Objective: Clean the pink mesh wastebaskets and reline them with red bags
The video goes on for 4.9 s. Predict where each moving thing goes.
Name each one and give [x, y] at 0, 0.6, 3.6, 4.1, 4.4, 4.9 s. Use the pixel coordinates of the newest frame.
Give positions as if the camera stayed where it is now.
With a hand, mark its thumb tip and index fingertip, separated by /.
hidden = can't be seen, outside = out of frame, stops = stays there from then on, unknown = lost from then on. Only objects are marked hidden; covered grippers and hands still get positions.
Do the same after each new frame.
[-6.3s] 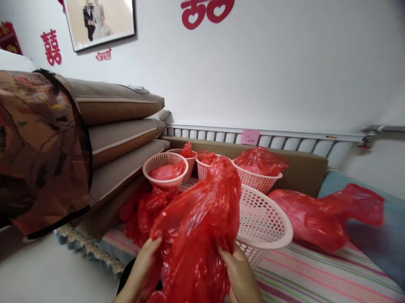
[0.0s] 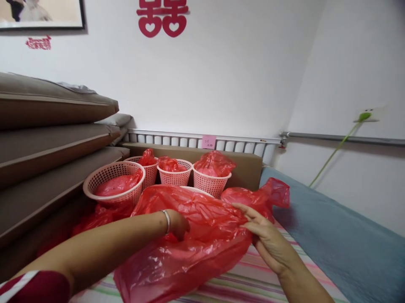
red plastic bag: [189, 242] [186, 231] [191, 213] [188, 208] [188, 210] [186, 213]
left hand: [197, 234]/[195, 229] [165, 188]/[162, 192] [156, 189]/[160, 182] [160, 194]/[166, 187] unknown
right hand: [240, 225]/[231, 204] [229, 212]/[225, 207] [223, 199]/[221, 200] [211, 194]/[209, 191] unknown

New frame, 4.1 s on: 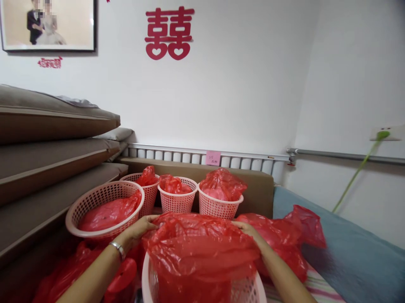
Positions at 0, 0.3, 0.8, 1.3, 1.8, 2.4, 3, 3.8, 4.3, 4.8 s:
red plastic bag: [201, 252] [202, 258] [203, 269] [202, 275] [199, 284] [201, 288] [204, 295] [203, 300] [204, 296] [205, 296]
pink mesh wastebasket: [201, 274] [201, 274] [201, 274] [201, 274] [201, 274] [201, 274] [201, 274] [201, 274] [201, 274] outside

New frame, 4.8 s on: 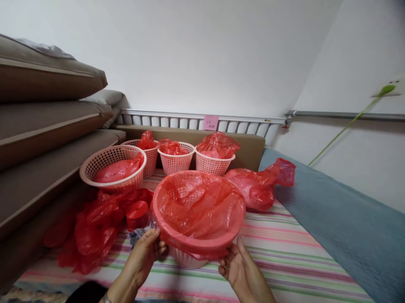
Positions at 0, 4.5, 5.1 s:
red plastic bag: [199, 213] [211, 254] [207, 248]
pink mesh wastebasket: [197, 222] [212, 262] [207, 254]
left hand: [162, 230]/[160, 231] outside/[186, 290] [155, 214]/[143, 230]
right hand: [238, 237]/[227, 242] [198, 192]/[196, 184] [201, 189]/[198, 185]

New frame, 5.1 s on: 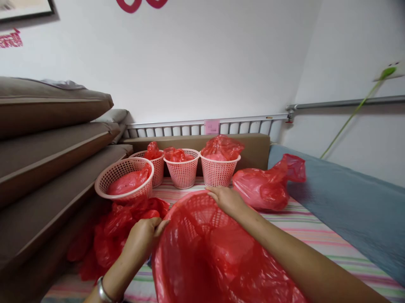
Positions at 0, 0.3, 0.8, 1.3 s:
left hand: [167, 220]/[157, 236] [159, 225]/[145, 239] [159, 223]/[154, 235] [169, 218]/[169, 221]
right hand: [209, 192]/[206, 188] [209, 192]/[206, 189] [213, 188]/[213, 194] [208, 195]/[206, 189]

